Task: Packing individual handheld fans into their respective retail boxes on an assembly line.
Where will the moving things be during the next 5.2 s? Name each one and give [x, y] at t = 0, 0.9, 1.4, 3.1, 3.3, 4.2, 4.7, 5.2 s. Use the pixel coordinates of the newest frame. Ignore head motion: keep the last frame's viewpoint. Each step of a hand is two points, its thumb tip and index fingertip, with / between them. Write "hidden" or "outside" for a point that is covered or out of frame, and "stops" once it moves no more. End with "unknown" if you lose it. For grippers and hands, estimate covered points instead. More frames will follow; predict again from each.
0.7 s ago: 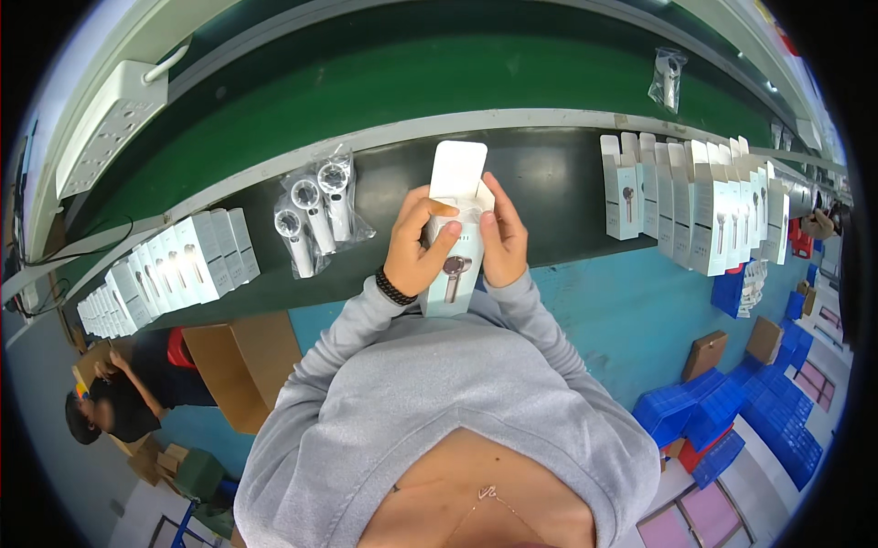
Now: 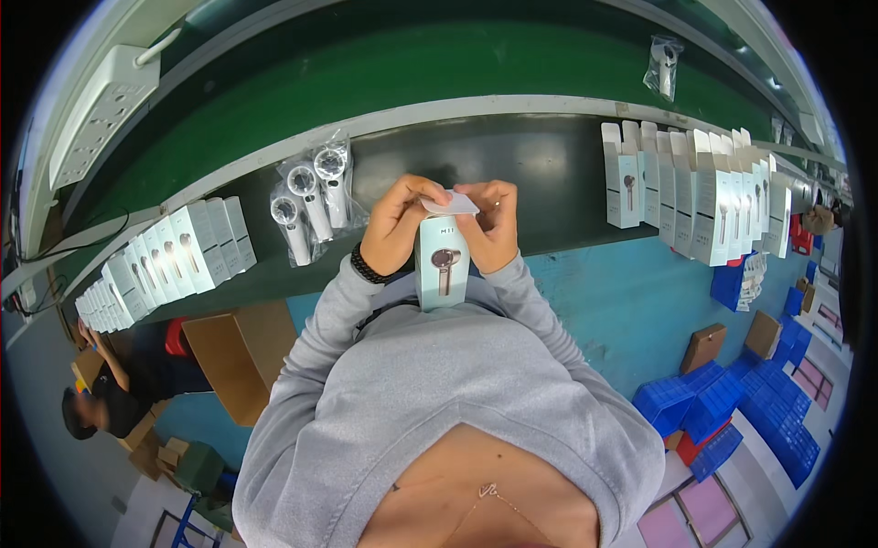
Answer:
pale blue retail fan box: [444, 255] [446, 254] [442, 250] [130, 290] [142, 263] [131, 283] stops
pale blue retail fan box: [624, 186] [624, 186] [624, 186] [624, 186] [623, 178] [311, 232] [266, 260] [318, 213]
white handheld fan in plastic bag: [333, 182] [333, 182] [333, 182] [333, 182] [333, 182] [346, 195] [351, 201] [407, 138]
left hand: [424, 208]/[434, 198] [437, 214]/[441, 205] [432, 217]/[433, 210] [143, 285]/[119, 280] [151, 263]/[125, 258] [346, 248]/[313, 212] [312, 298]/[270, 251] [341, 261]/[311, 212]
right hand: [462, 210]/[464, 195] [472, 208]/[461, 197] [465, 224]/[456, 204] [499, 193]/[516, 173] [600, 199]/[629, 188] [371, 219]/[380, 191] [326, 161]/[340, 158] [469, 100]/[486, 131]

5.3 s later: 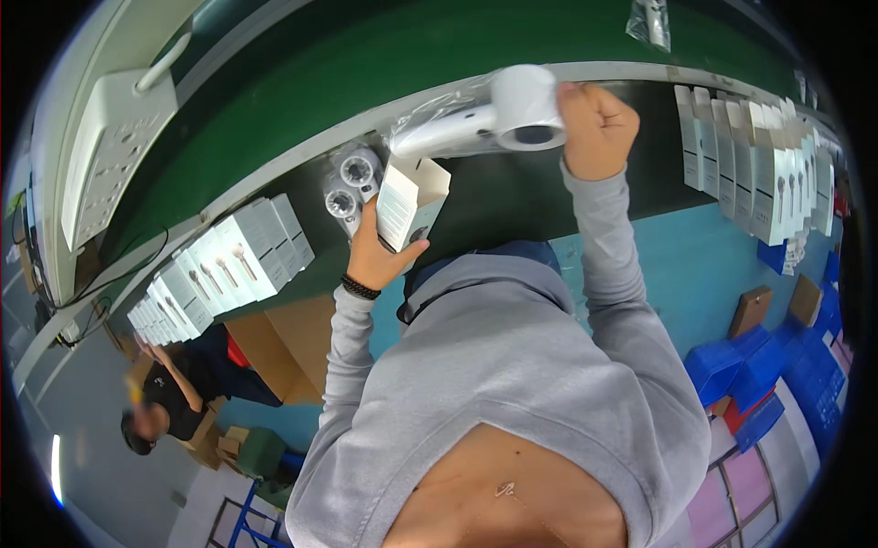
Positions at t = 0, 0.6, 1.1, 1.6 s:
pale blue retail fan box: [410, 205] [456, 227] [467, 226] [486, 240]
white handheld fan in plastic bag: [484, 121] [499, 161] [477, 206] hidden
left hand: [424, 244]/[386, 193] [454, 244]/[425, 187] [460, 244]/[436, 188] [466, 256]/[456, 184]
right hand: [558, 88]/[587, 129] [498, 105]/[542, 130] [466, 169]/[490, 175] [482, 222]/[467, 214]

